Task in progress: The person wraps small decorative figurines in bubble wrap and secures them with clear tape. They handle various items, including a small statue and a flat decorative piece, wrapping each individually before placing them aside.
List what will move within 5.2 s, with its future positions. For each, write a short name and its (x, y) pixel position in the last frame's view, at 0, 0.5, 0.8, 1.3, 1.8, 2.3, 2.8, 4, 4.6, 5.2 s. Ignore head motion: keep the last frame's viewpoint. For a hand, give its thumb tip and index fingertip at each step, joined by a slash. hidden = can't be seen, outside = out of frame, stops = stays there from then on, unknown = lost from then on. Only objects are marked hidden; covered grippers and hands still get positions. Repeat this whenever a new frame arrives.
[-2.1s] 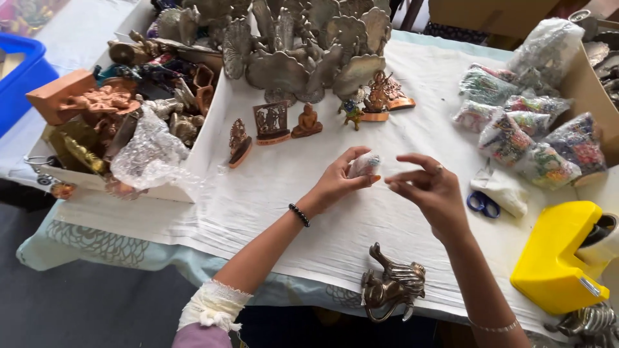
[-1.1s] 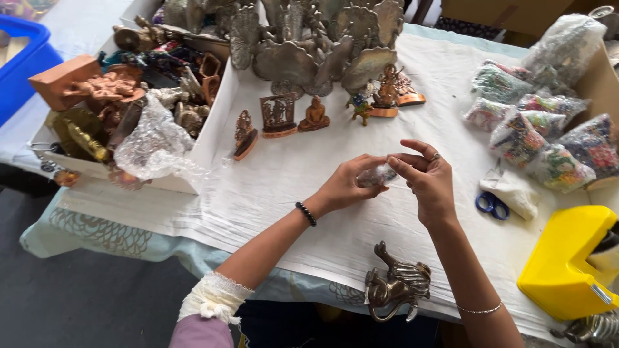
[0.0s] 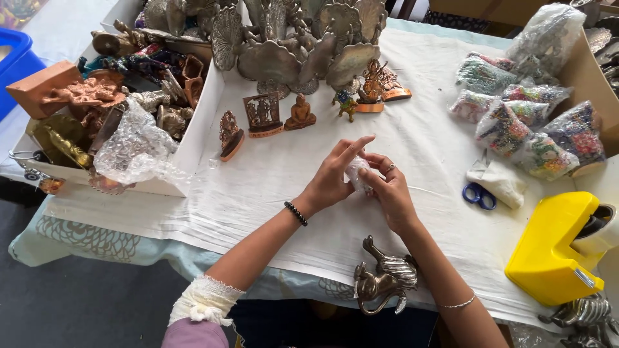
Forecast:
small bubble-wrapped figurine: (359, 174) (368, 183) (363, 168) (354, 162) (362, 167) (357, 174) (356, 170) (368, 169) (359, 162) (358, 156)
left hand: (365, 182)/(372, 136) (368, 186)/(381, 144) (368, 181)/(376, 148) (366, 172)/(364, 148) (357, 161)/(359, 153) (356, 160)/(358, 161) (350, 154)/(353, 158) (359, 174)/(369, 154) (357, 170)/(361, 131) (355, 166)/(362, 135)
right hand: (363, 171)/(363, 158) (377, 156)/(367, 158) (392, 154)/(372, 161) (366, 171)/(369, 159) (375, 168)/(375, 161) (369, 171)/(372, 168) (368, 172)/(369, 163) (369, 178)/(369, 158) (460, 206)/(462, 200) (583, 261)/(613, 259)

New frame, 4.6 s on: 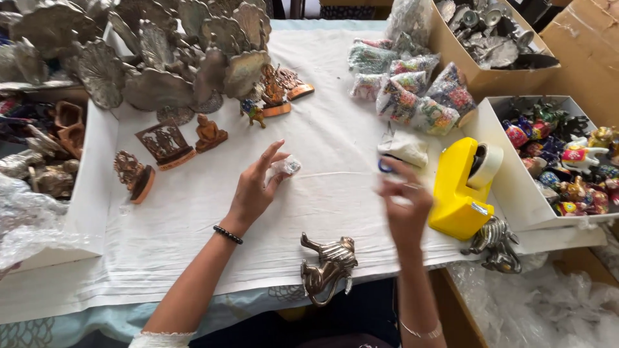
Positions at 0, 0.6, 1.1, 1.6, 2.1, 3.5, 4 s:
small bubble-wrapped figurine: (287, 167) (284, 162) (283, 165) (285, 166) (285, 168) (276, 172) (287, 172)
left hand: (288, 175)/(279, 138) (285, 172)/(282, 141) (284, 174)/(280, 144) (285, 175)/(277, 139) (288, 176)/(277, 136) (289, 170)/(283, 166) (287, 165)/(268, 151)
right hand: (384, 182)/(383, 176) (489, 198)/(509, 189) (475, 225)/(496, 225) (343, 182)/(351, 164) (299, 157)/(307, 144) (312, 157)/(317, 144) (298, 167)/(303, 145)

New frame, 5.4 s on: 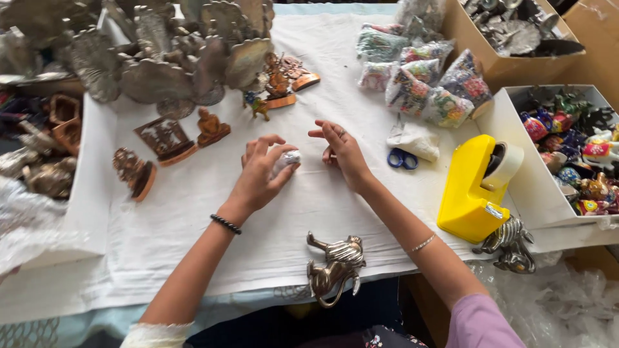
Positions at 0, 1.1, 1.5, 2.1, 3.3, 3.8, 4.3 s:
small bubble-wrapped figurine: (286, 161) (309, 84) (308, 85) (376, 53) (375, 3) (374, 11) (372, 16)
left hand: (294, 168)/(295, 151) (305, 78)/(313, 68) (302, 94)/(314, 74) (377, 60)/(378, 51) outside (373, 3)/(378, 3) (357, 11)/(371, 2)
right hand: (324, 127)/(316, 122) (297, 169)/(292, 162) (297, 169)/(292, 162) (323, 142)/(323, 131) (296, 182)/(300, 176) unknown

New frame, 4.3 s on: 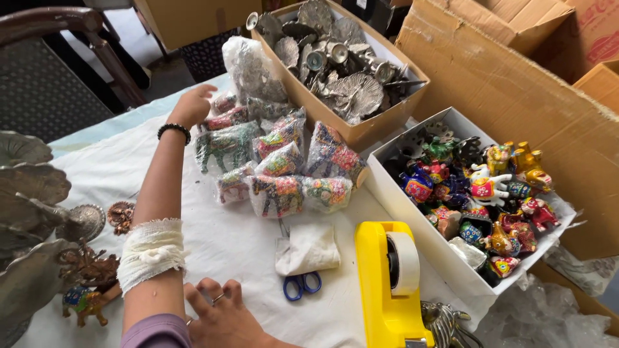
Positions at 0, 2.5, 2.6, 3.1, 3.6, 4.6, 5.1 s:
left hand: (203, 106)/(215, 90) (185, 344)/(193, 323) outside/(232, 338) outside outside/(452, 342) outside outside
right hand: outside/(198, 344) (578, 344)/(566, 334) outside/(608, 339) outside outside outside outside

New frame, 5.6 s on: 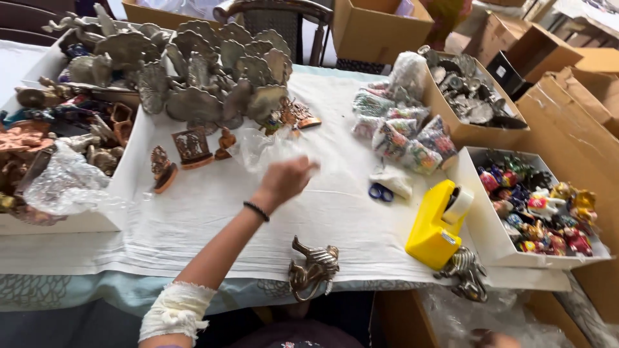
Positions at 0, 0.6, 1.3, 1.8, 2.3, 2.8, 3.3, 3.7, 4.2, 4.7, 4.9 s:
clear bubble wrap piece: (263, 151) (281, 148) (286, 144) (279, 175) (244, 135) (214, 159) (263, 206) (219, 183) stops
clear plastic wrap sheet: (276, 148) (290, 151) (318, 142) (297, 172) (327, 148) (373, 123) (314, 151) (303, 164) (308, 178) (311, 167) (309, 162)
copper deity figurine on oval base: (162, 169) (162, 169) (162, 169) (162, 169) (162, 169) (148, 155) (156, 159) stops
left hand: (311, 175)/(316, 166) (309, 198)/(318, 192) (269, 146)/(270, 135) (274, 161)/(276, 131) (213, 133)/(216, 123) (175, 131)/(183, 126) (265, 169)/(277, 172) (268, 159)/(245, 149) (301, 181)/(286, 159) (294, 172)/(289, 157) (294, 172)/(293, 166)
right hand: (473, 337)/(469, 328) (301, 162)/(313, 147) (339, 150)/(340, 143) (310, 174)/(296, 166) (355, 147)/(354, 136) (386, 144)/(408, 126) (313, 188)/(303, 163) (307, 174)/(303, 169) (307, 197)/(321, 155) (327, 164)/(337, 158) (327, 161)/(334, 141)

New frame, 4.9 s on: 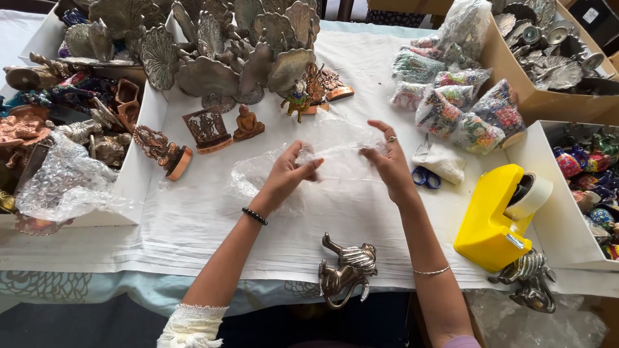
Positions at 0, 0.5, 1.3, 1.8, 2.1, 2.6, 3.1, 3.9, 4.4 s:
flat copper decorative plaque: (208, 130) (208, 130) (185, 133) (215, 173) (188, 176) (186, 165) stops
clear plastic wrap sheet: (339, 150) (324, 141) (304, 134) (311, 133) (305, 145) (310, 181) (335, 201) (336, 201) (326, 182)
left hand: (320, 164)/(319, 155) (308, 163)/(292, 172) (302, 192)/(301, 183) (306, 195)/(300, 189) (316, 204)/(308, 205) (321, 217)/(307, 218) (306, 179)/(311, 175) (319, 170)/(331, 161) (296, 147)/(299, 135)
right hand: (360, 149)/(368, 123) (338, 296)/(317, 246) (209, 121)/(196, 109) (233, 148)/(223, 153) (208, 152)/(197, 149) (205, 159)/(182, 134) (340, 182)/(330, 172) (330, 179)/(331, 153) (353, 152)/(352, 155)

